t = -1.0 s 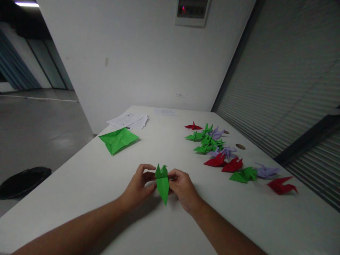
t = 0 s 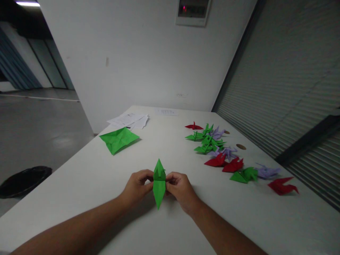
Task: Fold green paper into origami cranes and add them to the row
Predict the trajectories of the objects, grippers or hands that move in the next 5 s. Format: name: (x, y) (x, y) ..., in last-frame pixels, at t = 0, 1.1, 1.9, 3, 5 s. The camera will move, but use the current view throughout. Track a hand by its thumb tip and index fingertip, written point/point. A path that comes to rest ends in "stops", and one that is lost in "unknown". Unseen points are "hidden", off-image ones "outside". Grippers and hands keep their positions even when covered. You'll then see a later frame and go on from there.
green origami crane: (159, 182) (158, 180) (160, 182) (198, 158) (203, 158)
creased green paper square: (120, 140) (120, 140) (120, 140) (120, 140) (132, 142)
left hand: (158, 183)/(158, 181) (155, 181)/(157, 179) (156, 184)/(159, 183) (154, 194)/(163, 191) (125, 159)/(130, 156)
right hand: (159, 184)/(164, 182) (165, 180)/(165, 174) (166, 182)/(164, 181) (205, 154)/(200, 154) (179, 176)/(175, 172)

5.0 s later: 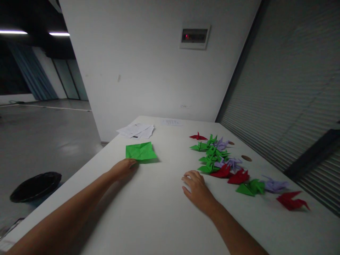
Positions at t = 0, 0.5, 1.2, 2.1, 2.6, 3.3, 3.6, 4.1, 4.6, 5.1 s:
creased green paper square: (141, 152) (162, 170) (168, 186) (163, 193) (163, 196) (163, 195) (164, 193) (164, 194) (164, 187) (165, 186)
left hand: (134, 168)/(138, 165) (142, 167)/(142, 164) (143, 184)/(146, 187) (144, 188)/(146, 191) (147, 203)/(153, 179) (144, 201)/(151, 178) (145, 188)/(149, 179) (143, 191)/(148, 181) (143, 183)/(144, 180) (144, 184)/(143, 178)
right hand: (185, 186)/(181, 181) (187, 183)/(186, 167) (190, 187)/(188, 190) (184, 196)/(183, 197) (172, 213)/(170, 185) (182, 209)/(178, 182) (181, 197)/(181, 182) (188, 201)/(184, 189) (190, 186)/(191, 184) (189, 181)/(195, 177)

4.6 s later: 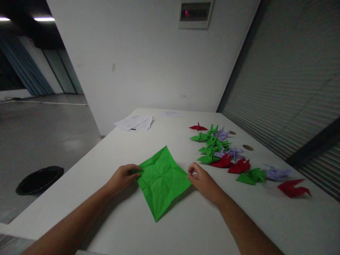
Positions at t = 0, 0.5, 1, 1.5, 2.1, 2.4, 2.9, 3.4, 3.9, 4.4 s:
creased green paper square: (162, 178) (162, 177) (162, 178) (162, 179) (161, 180) (161, 180) (161, 182) (161, 183) (161, 188) (163, 192)
left hand: (140, 174)/(141, 172) (141, 175)/(141, 170) (139, 172)/(139, 168) (139, 172)/(140, 168) (138, 168)/(137, 171) (137, 167)/(136, 170) (137, 168)/(136, 170) (135, 168)/(133, 170) (140, 172)/(139, 172) (150, 198)/(161, 191)
right hand: (188, 177)/(190, 174) (188, 172)/(194, 168) (185, 177)/(185, 171) (186, 174)/(183, 173) (183, 179)/(183, 173) (184, 180)/(183, 174) (184, 175)/(184, 177) (188, 168)/(190, 178) (182, 176)/(189, 184) (186, 176)/(186, 175)

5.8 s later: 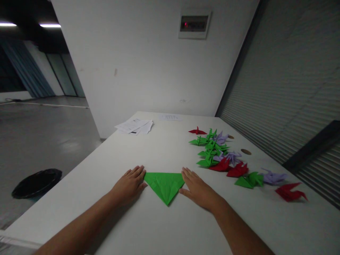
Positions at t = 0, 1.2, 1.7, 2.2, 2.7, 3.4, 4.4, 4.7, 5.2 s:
creased green paper square: (166, 185) (157, 166) (159, 174) (160, 186) (163, 176) (163, 189) (166, 192) (165, 190) (162, 186)
left hand: (146, 184)/(147, 171) (142, 171)/(140, 179) (143, 171)/(145, 166) (142, 172)/(138, 172) (140, 170)/(140, 169) (136, 177)/(141, 178) (149, 197)/(160, 192) (155, 210)/(164, 194) (152, 213)/(164, 194)
right hand: (179, 191)/(179, 172) (174, 175)/(176, 172) (176, 176)/(176, 178) (177, 182)/(180, 185) (183, 176)/(186, 180) (190, 181)/(180, 178) (192, 181)/(185, 181) (174, 186)/(167, 177) (161, 207)/(163, 178)

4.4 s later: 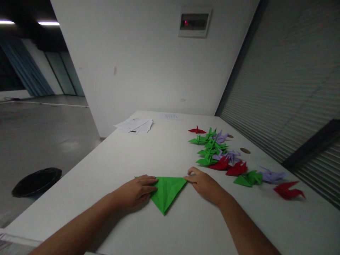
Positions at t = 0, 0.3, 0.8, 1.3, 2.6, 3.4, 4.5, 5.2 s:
creased green paper square: (165, 191) (165, 188) (162, 185) (166, 185) (158, 168) (162, 181) stops
left hand: (148, 195)/(159, 190) (154, 207)/(163, 192) (152, 211)/(163, 192) (147, 198)/(149, 178) (144, 170)/(145, 176) (147, 176)/(141, 171) (146, 184)/(149, 177) (146, 188)/(150, 174)
right hand: (192, 179)/(184, 180) (173, 185)/(166, 176) (160, 204)/(162, 177) (175, 186)/(180, 168) (176, 172)/(176, 166) (173, 181)/(173, 174) (176, 185)/(174, 171) (175, 190)/(173, 172)

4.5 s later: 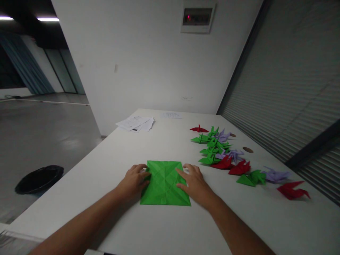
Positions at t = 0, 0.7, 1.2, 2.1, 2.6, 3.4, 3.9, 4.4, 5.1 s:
left hand: (148, 182)/(151, 176) (148, 187)/(152, 172) (150, 173)/(152, 160) (150, 190)/(156, 169) (144, 183)/(154, 174) (145, 180)/(154, 173) (141, 188)/(154, 173) (149, 184)/(158, 172) (150, 176)/(155, 170)
right hand: (179, 184)/(176, 169) (177, 188)/(175, 171) (181, 179)/(180, 165) (178, 193)/(176, 172) (190, 205)/(180, 177) (186, 197)/(179, 176) (183, 188)/(179, 176) (184, 187)/(180, 175) (184, 187)/(178, 172)

